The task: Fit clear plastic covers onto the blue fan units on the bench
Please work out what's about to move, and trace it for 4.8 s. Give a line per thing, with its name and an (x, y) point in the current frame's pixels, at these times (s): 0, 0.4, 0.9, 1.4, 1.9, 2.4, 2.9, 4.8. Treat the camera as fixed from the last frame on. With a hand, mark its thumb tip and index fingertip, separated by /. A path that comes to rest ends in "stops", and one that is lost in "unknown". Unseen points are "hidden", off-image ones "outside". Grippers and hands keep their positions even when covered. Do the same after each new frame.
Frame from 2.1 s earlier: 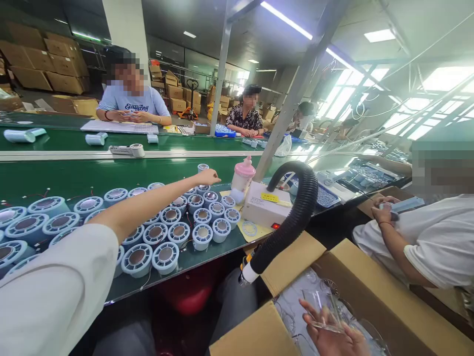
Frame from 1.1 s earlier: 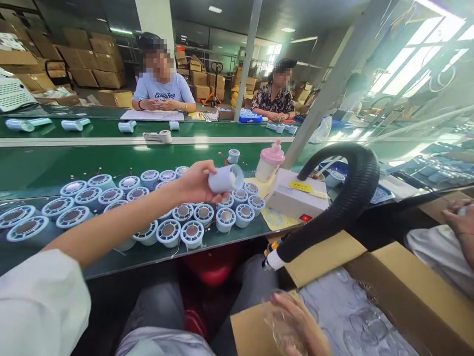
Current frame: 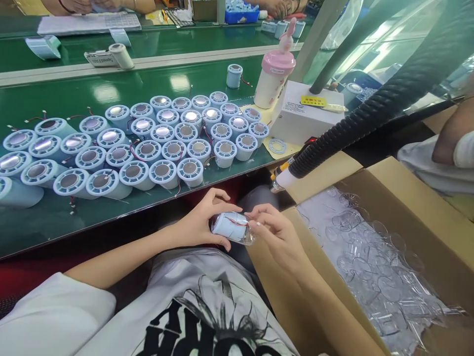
blue fan unit: (230, 226) (234, 224) (237, 234) (238, 236) (239, 237) (239, 239) (239, 235) (171, 80)
blue fan unit: (164, 174) (164, 174) (164, 174) (164, 174) (164, 174) (164, 174) (164, 174) (154, 182)
clear plastic cover: (245, 232) (244, 228) (247, 236) (249, 237) (250, 239) (250, 240) (248, 239) (172, 86)
left hand: (232, 251)/(241, 212) (235, 240)/(240, 205) (226, 259)/(247, 211) (224, 259)/(247, 212) (224, 258)/(247, 214) (225, 259)/(249, 220) (229, 258)/(245, 211) (166, 188)/(151, 173)
right hand: (251, 220)/(252, 236) (244, 243)/(242, 221) (249, 255)/(251, 224) (252, 245)/(252, 223) (256, 224)/(250, 228) (255, 212)/(241, 249) (247, 257)/(245, 226) unknown

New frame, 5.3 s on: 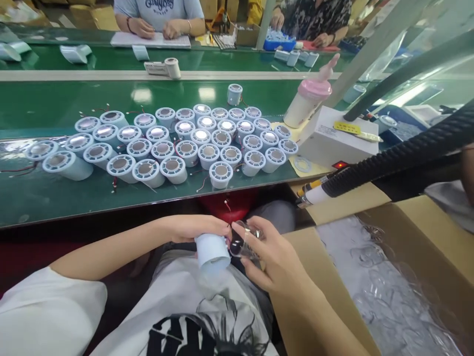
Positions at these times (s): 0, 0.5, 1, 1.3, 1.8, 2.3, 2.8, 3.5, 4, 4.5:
blue fan unit: (213, 253) (218, 251) (224, 232) (229, 233) (238, 232) (249, 225) (296, 210) (214, 174) outside (26, 184)
clear plastic cover: (245, 240) (246, 237) (244, 244) (244, 238) (248, 237) (258, 232) (291, 221) (290, 219) (255, 218) (253, 216)
left hand: (232, 232)/(230, 245) (235, 232)/(231, 242) (237, 241)/(238, 228) (231, 257)/(243, 221) (237, 248)/(246, 216) (243, 242)/(252, 207) (300, 207)/(292, 201) (202, 178)/(203, 168) (50, 202)/(11, 204) (181, 184)/(169, 189)
right hand: (246, 253)/(232, 225) (247, 249)/(233, 224) (238, 248)/(240, 252) (250, 228)/(249, 240) (246, 254)/(248, 232) (259, 242)/(262, 224) (299, 223)/(295, 217) (307, 227)/(299, 221) (267, 220)/(264, 217) (266, 226)/(262, 228)

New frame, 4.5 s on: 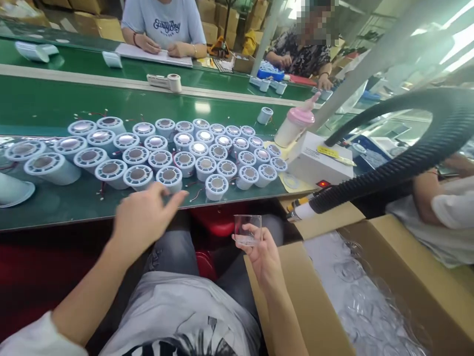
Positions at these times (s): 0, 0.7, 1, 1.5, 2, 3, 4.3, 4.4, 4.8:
blue fan unit: (216, 187) (205, 206) (199, 217) (212, 237) (210, 242) (256, 251) (241, 248) stops
clear plastic cover: (248, 230) (280, 225) (272, 221) (277, 226) (277, 220) (386, 308) hidden hidden hidden
right hand: (261, 241)/(257, 243) (290, 226)/(281, 234) (285, 223)/(277, 231) (288, 233)/(279, 232) (290, 225)/(279, 217) (396, 318)/(397, 324) (258, 247)/(264, 262) (261, 245)/(267, 259) (253, 269)/(255, 247)

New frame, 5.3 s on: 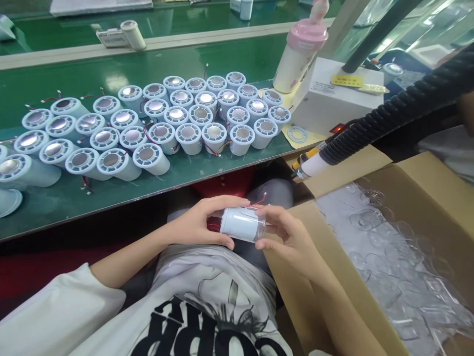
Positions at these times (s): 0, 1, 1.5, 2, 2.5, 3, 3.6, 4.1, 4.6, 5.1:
blue fan unit: (239, 224) (275, 192) (269, 212) (268, 217) (262, 219) (260, 221) (233, 223) hidden hidden hidden
clear plastic cover: (253, 226) (288, 202) (297, 223) (295, 228) (291, 229) (287, 230) (279, 229) (242, 244) (219, 254) (246, 228)
left hand: (233, 248)/(250, 202) (276, 199)/(276, 177) (257, 232)/(278, 212) (250, 230)/(268, 236) (252, 239)/(271, 219) (246, 237)/(257, 242) (227, 249)/(225, 192) unknown
right hand: (253, 242)/(254, 215) (287, 206)/(290, 192) (305, 231)/(306, 209) (305, 237)/(302, 211) (305, 236)/(296, 211) (300, 236)/(290, 212) (294, 237)/(292, 214) unknown

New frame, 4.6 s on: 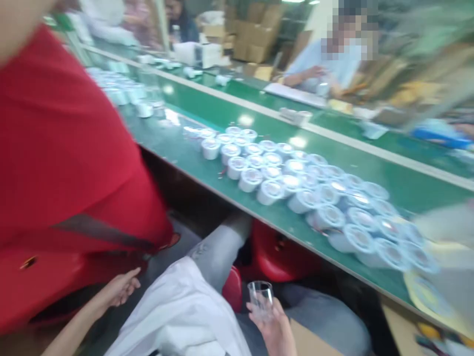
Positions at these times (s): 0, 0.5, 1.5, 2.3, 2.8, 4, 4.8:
blue fan unit: (271, 192) (275, 187) (298, 281) (307, 297) (345, 306) (372, 339) (377, 345)
clear plastic cover: (261, 301) (313, 316) (324, 307) (330, 315) (370, 337) outside outside
left hand: (156, 260)/(141, 284) (288, 197)/(277, 182) (308, 314)/(327, 278) (311, 319)/(335, 287) (360, 323)/(366, 294) outside/(411, 348) (374, 351)/outside
right hand: (280, 309)/(272, 306) (331, 322)/(305, 308) (319, 307)/(319, 316) (324, 332)/(337, 309) (375, 349)/(378, 336) outside outside

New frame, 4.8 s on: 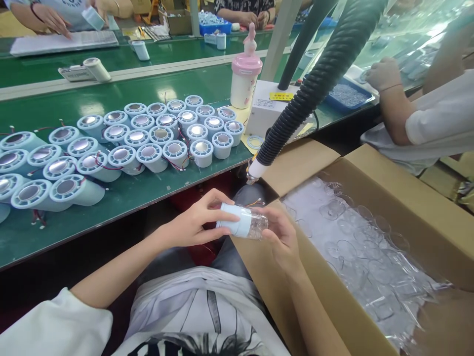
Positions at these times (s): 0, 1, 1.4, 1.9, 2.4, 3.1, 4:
blue fan unit: (234, 221) (228, 229) (228, 233) (225, 234) (195, 217) (150, 278) (95, 323)
clear plastic cover: (254, 225) (248, 234) (248, 237) (246, 237) (232, 245) (197, 264) (174, 256)
left hand: (228, 232)/(239, 221) (222, 245)/(230, 234) (222, 246)/(229, 238) (220, 250)/(228, 235) (206, 232)/(207, 217) (158, 322)/(98, 288) outside/(87, 336)
right hand: (262, 227)/(258, 211) (256, 239)/(252, 218) (257, 241)/(252, 220) (256, 242)/(250, 221) (208, 183)/(205, 161) (216, 274)/(202, 234) (187, 251)/(177, 231)

